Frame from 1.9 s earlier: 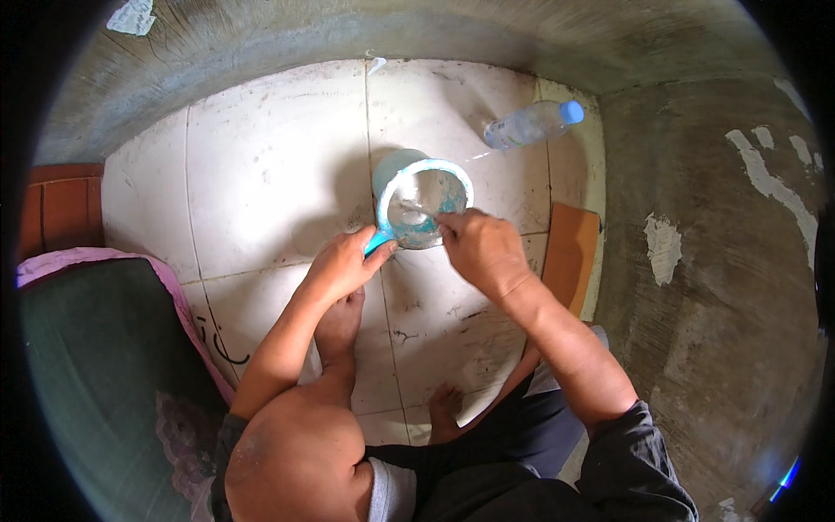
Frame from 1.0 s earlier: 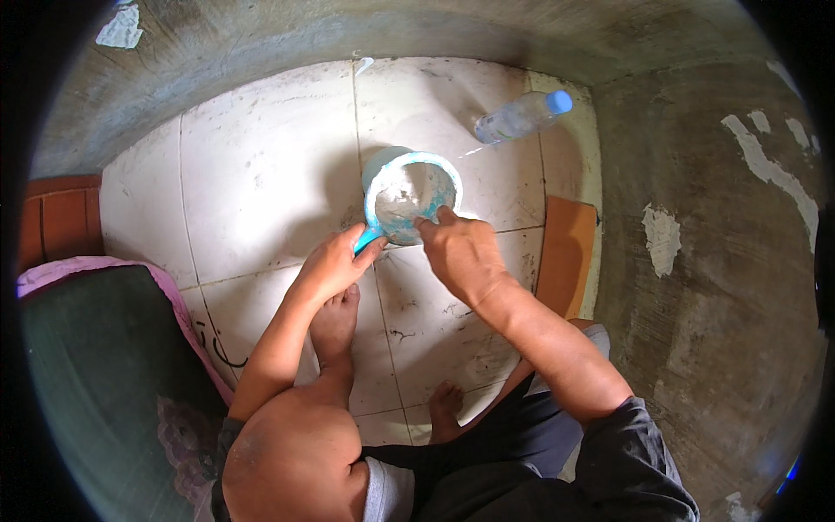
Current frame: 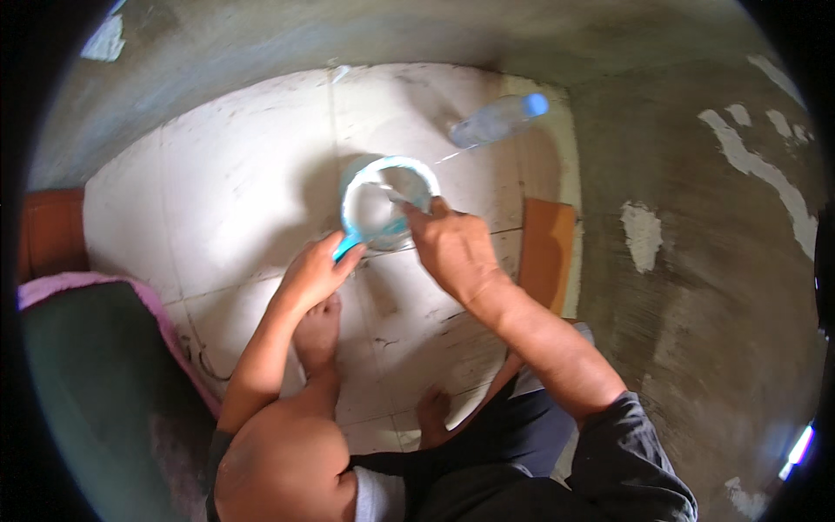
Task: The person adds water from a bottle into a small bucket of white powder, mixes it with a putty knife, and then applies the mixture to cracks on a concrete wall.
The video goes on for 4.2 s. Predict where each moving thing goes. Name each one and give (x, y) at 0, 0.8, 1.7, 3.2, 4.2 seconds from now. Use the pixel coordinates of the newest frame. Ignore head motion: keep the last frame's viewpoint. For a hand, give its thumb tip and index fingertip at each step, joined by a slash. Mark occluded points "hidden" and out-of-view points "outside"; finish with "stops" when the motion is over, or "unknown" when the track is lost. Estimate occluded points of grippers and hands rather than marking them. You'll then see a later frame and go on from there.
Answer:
small blue bucket with handle: (389, 202) (379, 206) (401, 195) (669, 257) hidden
putty knife: (402, 202) (393, 223) (410, 220) (700, 319) hidden
left hand: (361, 249)/(347, 247) (356, 250)/(343, 247) (355, 252)/(329, 250) (646, 320)/(595, 308) unknown
right hand: (423, 226)/(411, 202) (414, 249)/(405, 227) (420, 244)/(421, 240) (702, 346)/(698, 322) unknown

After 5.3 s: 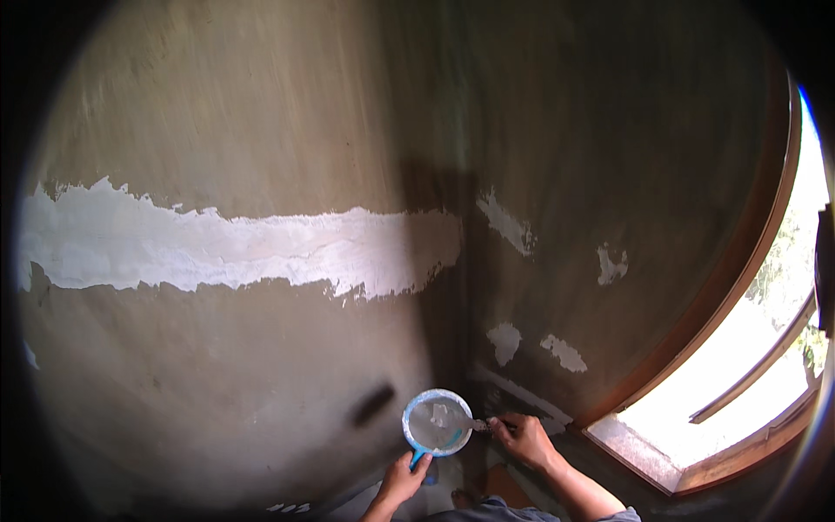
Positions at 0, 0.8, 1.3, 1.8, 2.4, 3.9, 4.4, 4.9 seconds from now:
small blue bucket with handle: (437, 423) (445, 430) (435, 440) (434, 457) (430, 447) (396, 442) (424, 437) (435, 435)
putty knife: (478, 424) (457, 440) (442, 458) (432, 471) (449, 456) (417, 456) (442, 447) (444, 444)
left hand: (427, 457)/(419, 468) (426, 460)/(417, 464) (416, 470)/(407, 474) (413, 484)/(402, 485) (412, 474)/(400, 479) (387, 472)/(385, 482) (412, 467)/(401, 474) (417, 465)/(407, 468)
right hand: (492, 424)/(494, 424) (462, 455)/(458, 444) (445, 469)/(444, 461) (433, 480)/(434, 471) (459, 463)/(462, 458) (445, 355)/(450, 354) (442, 457)/(455, 443) (445, 453)/(450, 445)

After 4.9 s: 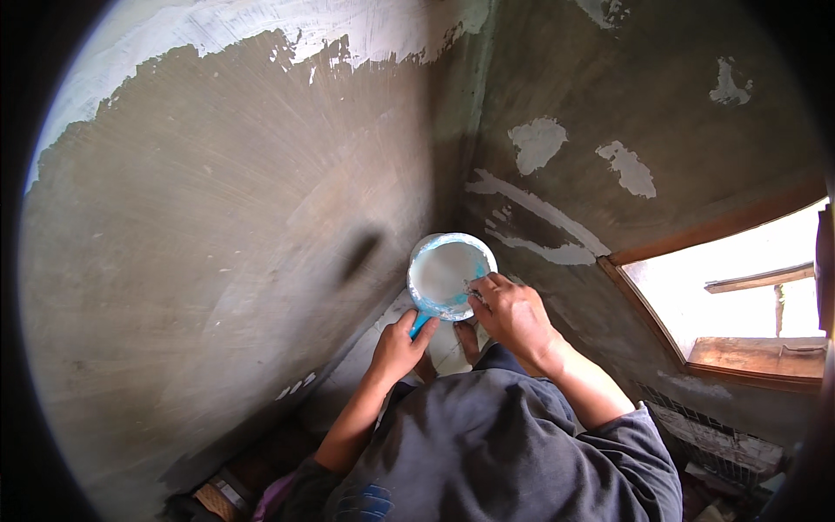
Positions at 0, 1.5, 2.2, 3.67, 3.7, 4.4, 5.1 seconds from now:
small blue bucket with handle: (451, 275) (433, 276) (399, 302) (400, 309) (399, 309) (404, 306) (395, 309)
putty knife: (471, 288) (505, 218) (484, 152) (505, 141) (506, 136) (513, 125) (503, 137)
left hand: (436, 321)/(421, 324) (423, 317)/(414, 327) (401, 341)/(396, 354) (397, 347)/(392, 354) stops
right hand: (475, 303)/(478, 290) (529, 236)/(519, 233) (498, 134)/(495, 130) (516, 115)/(509, 105) (515, 110)/(509, 101) (529, 107)/(529, 101) (519, 110)/(514, 102)

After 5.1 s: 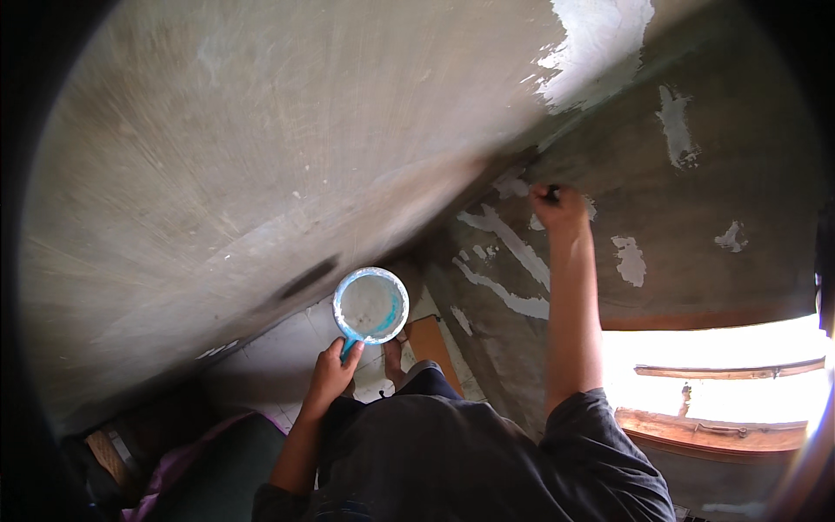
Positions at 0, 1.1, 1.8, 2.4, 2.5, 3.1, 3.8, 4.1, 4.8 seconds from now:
small blue bucket with handle: (370, 305) (372, 306) (364, 325) (371, 314) (369, 318) (374, 314) (374, 314) (363, 317) (369, 320)
putty knife: (534, 192) (534, 220) (519, 191) (529, 196) (524, 195) (541, 178) (584, 167) (517, 203) (535, 171)
left hand: (361, 345)/(350, 350) (361, 346)/(350, 350) (360, 363)/(352, 364) (363, 357)/(354, 358) (362, 359)/(354, 359) (366, 356)/(356, 359) (365, 354)/(353, 360) (355, 356)/(342, 365) (359, 358)/(349, 368)
right hand: (558, 177)/(558, 169) (550, 228)/(544, 228) (522, 186)/(525, 184) (535, 191)/(535, 190) (531, 191)/(531, 189) (551, 176)/(550, 175) (595, 160)/(597, 159) (528, 197)/(531, 194) (543, 146)/(537, 162)

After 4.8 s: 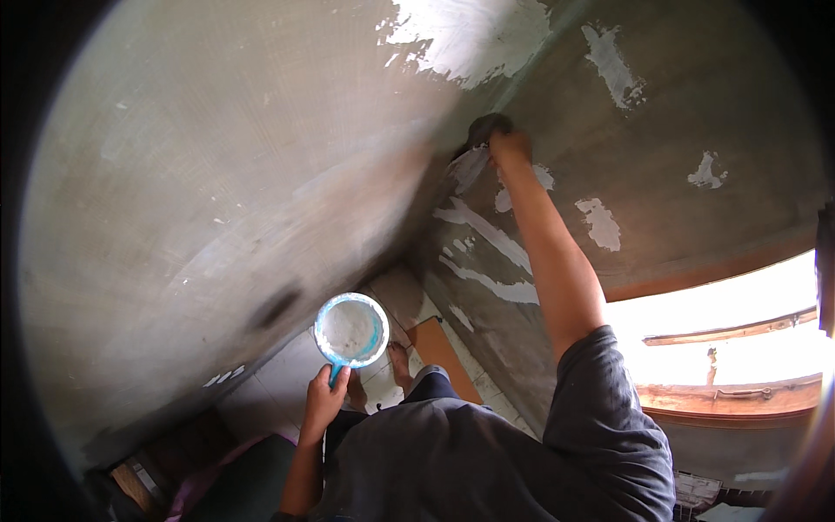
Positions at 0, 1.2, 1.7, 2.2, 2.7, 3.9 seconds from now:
small blue bucket with handle: (351, 330) (352, 317) (363, 315) (395, 299) (401, 305) (374, 306)
putty knife: (489, 153) (463, 207) (497, 205) (465, 310) (432, 315) (472, 270)
left hand: (346, 368)/(339, 379) (344, 358)/(337, 370) (354, 356)/(348, 370) (379, 340)/(368, 342) (386, 345)/(373, 346) (362, 344)/(352, 359)
right hand: (492, 125)/(490, 144) (476, 199)/(474, 205) (510, 215)/(503, 213) (481, 325)/(478, 311) (443, 326)/(439, 316) (485, 301)/(473, 295)

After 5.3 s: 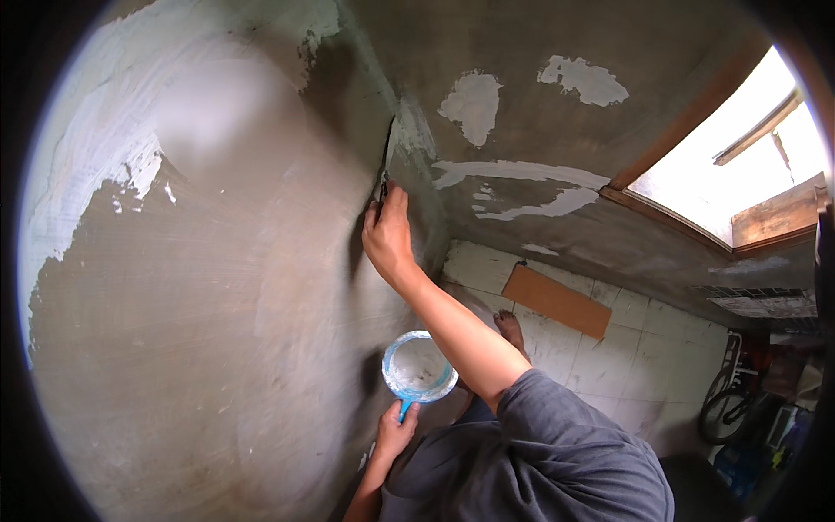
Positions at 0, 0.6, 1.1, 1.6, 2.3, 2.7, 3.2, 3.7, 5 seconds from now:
small blue bucket with handle: (419, 367) (419, 365) (424, 362) (433, 356) (426, 374) (430, 370) (430, 367) (429, 372) (431, 375)
putty knife: (386, 170) (395, 170) (416, 165) (440, 175) (404, 201) (408, 195) (403, 177) (400, 203) (413, 201)
left hand: (417, 404)/(412, 418) (417, 403)/(413, 417) (420, 400)/(415, 412) (431, 395)/(425, 405) (424, 409)/(417, 420) (425, 405)/(420, 414) (425, 403)/(420, 416) stops
right hand: (378, 204)/(394, 182) (393, 200)/(406, 179) (414, 175)/(417, 173) (448, 180)/(452, 176) (403, 226)/(412, 205) (405, 218)/(415, 198) (399, 205)/(411, 185) (397, 230)/(406, 211) (416, 208)/(406, 217)

